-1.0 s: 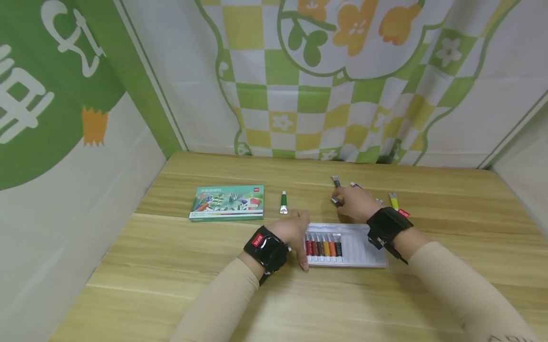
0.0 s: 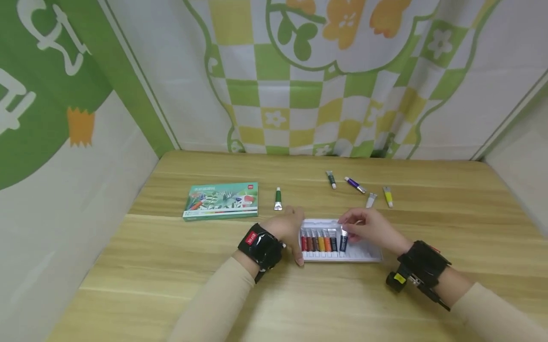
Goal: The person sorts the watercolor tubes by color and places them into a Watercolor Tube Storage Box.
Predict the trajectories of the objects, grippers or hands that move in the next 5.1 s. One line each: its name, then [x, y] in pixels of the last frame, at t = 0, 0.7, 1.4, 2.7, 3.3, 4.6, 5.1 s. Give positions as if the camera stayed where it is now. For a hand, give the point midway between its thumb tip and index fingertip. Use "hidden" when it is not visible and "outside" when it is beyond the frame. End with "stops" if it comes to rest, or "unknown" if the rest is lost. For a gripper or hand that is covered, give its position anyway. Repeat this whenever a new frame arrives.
dark green paint tube: [330, 179] [330, 179] [330, 179] [331, 179] [327, 174] [347, 241] [347, 241]
right hand: [333, 226] [331, 237] [328, 245] [321, 171] [319, 170] [335, 236] [336, 239]

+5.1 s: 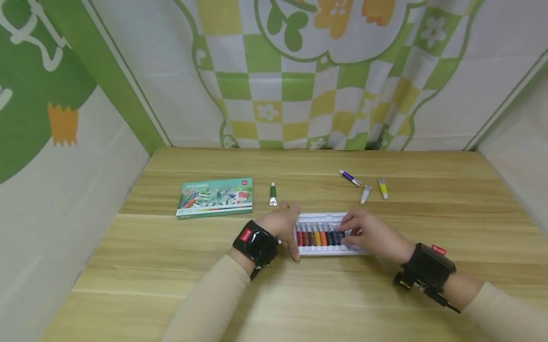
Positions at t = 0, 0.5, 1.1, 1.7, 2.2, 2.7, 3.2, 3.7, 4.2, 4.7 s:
green paint tube: [273, 193] [273, 193] [273, 193] [273, 201] [289, 194] [331, 186] [354, 232] [349, 236] stops
right hand: [331, 234] [331, 237] [313, 212] [266, 201] [279, 195] [317, 190] [340, 217] [338, 227] [335, 234] [339, 224]

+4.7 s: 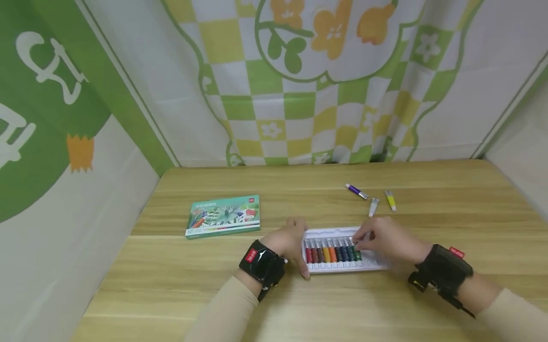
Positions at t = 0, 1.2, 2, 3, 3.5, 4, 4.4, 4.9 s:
yellow-green paint tube: [390, 199] [388, 198] [363, 249] [363, 253] stops
purple paint tube: [356, 191] [356, 191] [356, 191] [356, 191] [356, 191] [355, 191] [354, 194] [364, 230]
right hand: [346, 240] [373, 198] [348, 240] [349, 251] [345, 213] [341, 195] [345, 191] [357, 218]

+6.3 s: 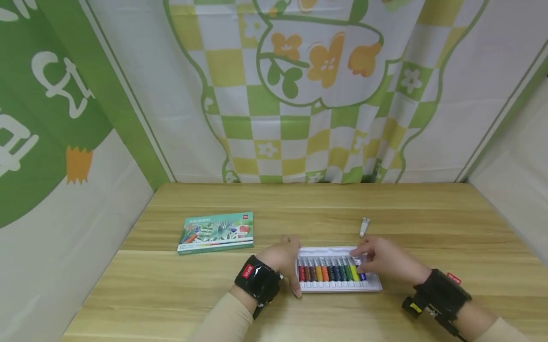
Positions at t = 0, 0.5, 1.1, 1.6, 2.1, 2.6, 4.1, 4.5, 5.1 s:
right hand: [344, 262] [350, 268] [351, 271] [350, 273] [345, 270] [344, 268] [351, 263] [346, 262] [340, 262]

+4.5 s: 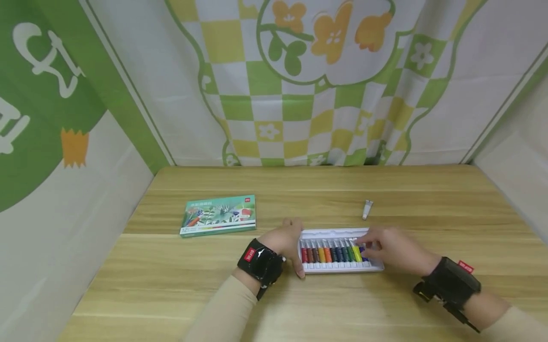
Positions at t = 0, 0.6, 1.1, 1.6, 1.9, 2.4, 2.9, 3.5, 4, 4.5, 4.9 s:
white paint tube: [367, 209] [367, 209] [367, 209] [367, 209] [367, 209] [367, 209] [367, 212] [370, 219] [373, 249] stops
right hand: [349, 246] [343, 246] [344, 243] [343, 244] [347, 240] [361, 204] [347, 200] [351, 211] [353, 241] [356, 246] [358, 251]

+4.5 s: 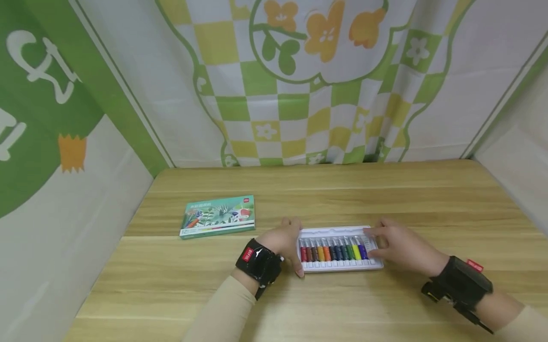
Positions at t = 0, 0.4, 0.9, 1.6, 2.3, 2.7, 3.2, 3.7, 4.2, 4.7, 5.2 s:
white paint tube: [371, 248] [369, 250] [365, 250] [383, 289] stops
white plastic paint tray: [340, 249] [340, 249] [340, 249] [339, 249] [340, 250] [341, 251] [344, 245] [341, 226] stops
teal cardboard watercolor box: [218, 216] [218, 216] [218, 216] [218, 216] [218, 216] [218, 216] [218, 216] [218, 216] [218, 216] [218, 216] [229, 209]
left hand: [294, 249] [294, 250] [295, 250] [295, 250] [293, 234] [291, 244] [316, 242] [317, 223] [317, 226] [256, 216] [243, 213]
right hand: [356, 244] [358, 249] [358, 249] [351, 246] [357, 248] [355, 251] [348, 242] [346, 221] stops

